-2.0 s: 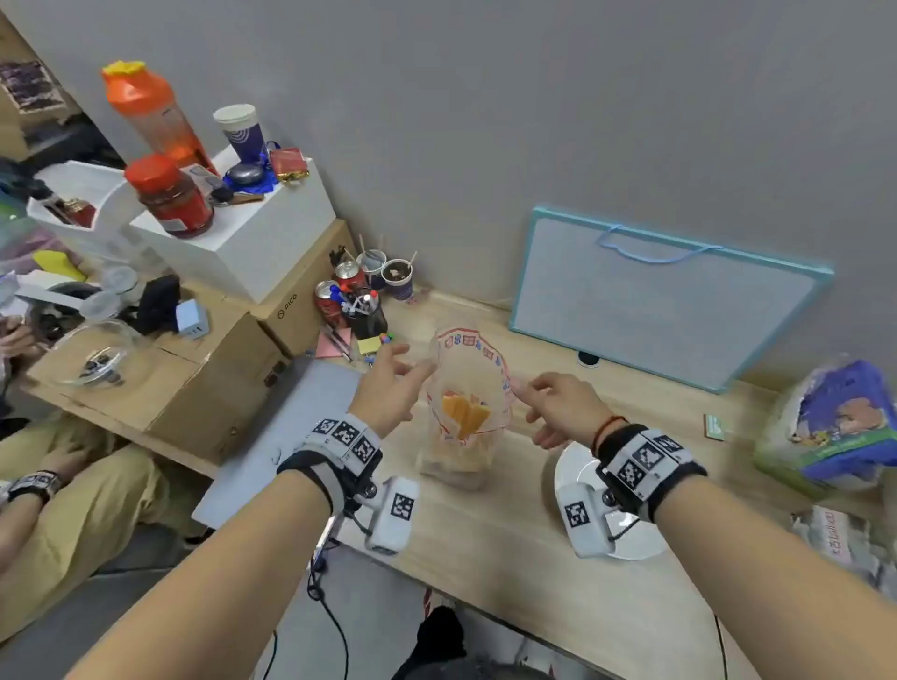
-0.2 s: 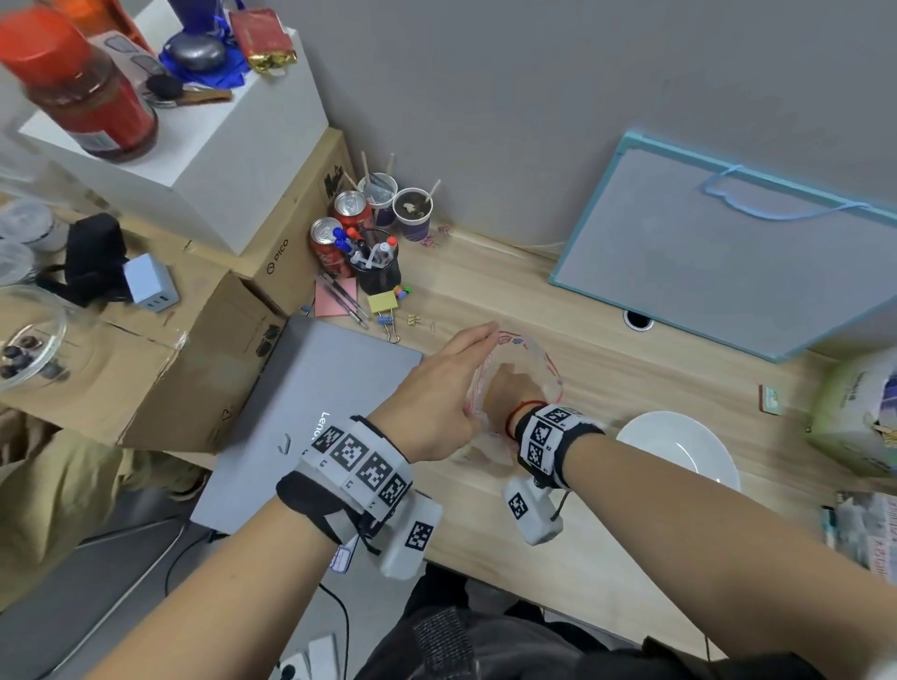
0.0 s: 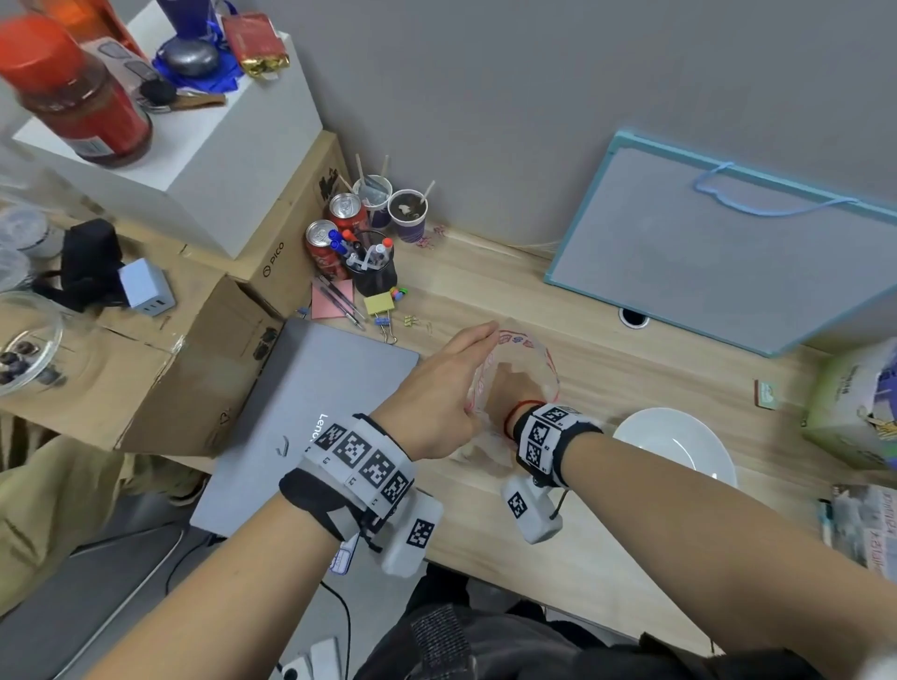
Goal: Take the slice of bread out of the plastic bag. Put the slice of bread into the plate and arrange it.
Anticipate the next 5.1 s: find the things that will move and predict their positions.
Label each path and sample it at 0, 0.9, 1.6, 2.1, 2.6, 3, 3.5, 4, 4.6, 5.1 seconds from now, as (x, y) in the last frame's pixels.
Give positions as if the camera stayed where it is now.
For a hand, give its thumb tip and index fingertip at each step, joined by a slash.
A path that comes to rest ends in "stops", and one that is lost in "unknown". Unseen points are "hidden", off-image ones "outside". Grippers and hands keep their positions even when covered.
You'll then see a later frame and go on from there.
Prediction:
clear plastic bread bag with red print: (509, 391) (526, 383) (525, 374) (534, 374) (531, 357) stops
stack of white bread slices: hidden (552, 379) (539, 379) (711, 337) outside (753, 456) (702, 436) (695, 438) (700, 453) (698, 455)
left hand: (468, 408)/(500, 325) (522, 421)/(542, 324) (525, 443)/(523, 318) (628, 349)/(586, 273) (853, 354)/(852, 384) (755, 433)/(705, 427) (700, 436)/(651, 418) (675, 430)/(644, 417) (665, 449)/(641, 432) (657, 457)/(636, 437)
right hand: (486, 400)/(496, 385) (533, 370)/(575, 323) (516, 332)/(544, 316) (722, 306)/(722, 252) outside (756, 453)/(757, 427) (708, 445)/(726, 420) (708, 444)/(721, 428) (709, 459)/(726, 443) (714, 464)/(730, 449)

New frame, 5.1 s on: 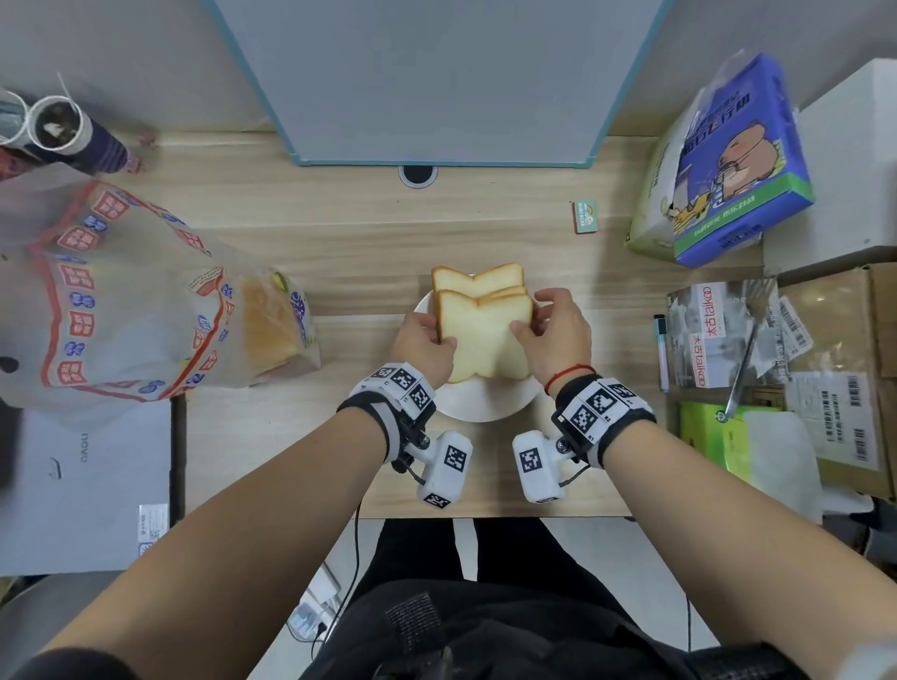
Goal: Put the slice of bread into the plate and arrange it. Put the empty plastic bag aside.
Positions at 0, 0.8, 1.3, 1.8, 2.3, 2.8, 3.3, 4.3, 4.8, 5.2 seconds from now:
clear plastic bread bag with red print: (161, 297) (161, 297) (161, 297) (161, 297) (161, 297) (161, 297) (168, 292) (113, 47) (138, 78) (138, 78)
stack of white bread slices: (482, 324) (482, 331) (481, 330) (482, 349) (482, 349) (481, 349) (478, 371) stops
left hand: (451, 338)/(432, 322) (450, 360)/(433, 344) (455, 336)/(446, 338) (451, 351)/(442, 372) (448, 359)/(436, 342) (436, 359)/(416, 336) (266, 363)/(233, 324) (96, 9)/(107, 84) (211, 162)/(160, 190) (401, 327)/(397, 325)
right hand: (514, 324)/(533, 300) (515, 338)/(530, 323) (508, 333)/(525, 325) (507, 344)/(522, 352) (510, 348)/(523, 342) (504, 339)/(530, 317) (191, 371)/(228, 241) (241, 144)/(245, 145) (360, 189)/(362, 186) (544, 303)/(545, 287)

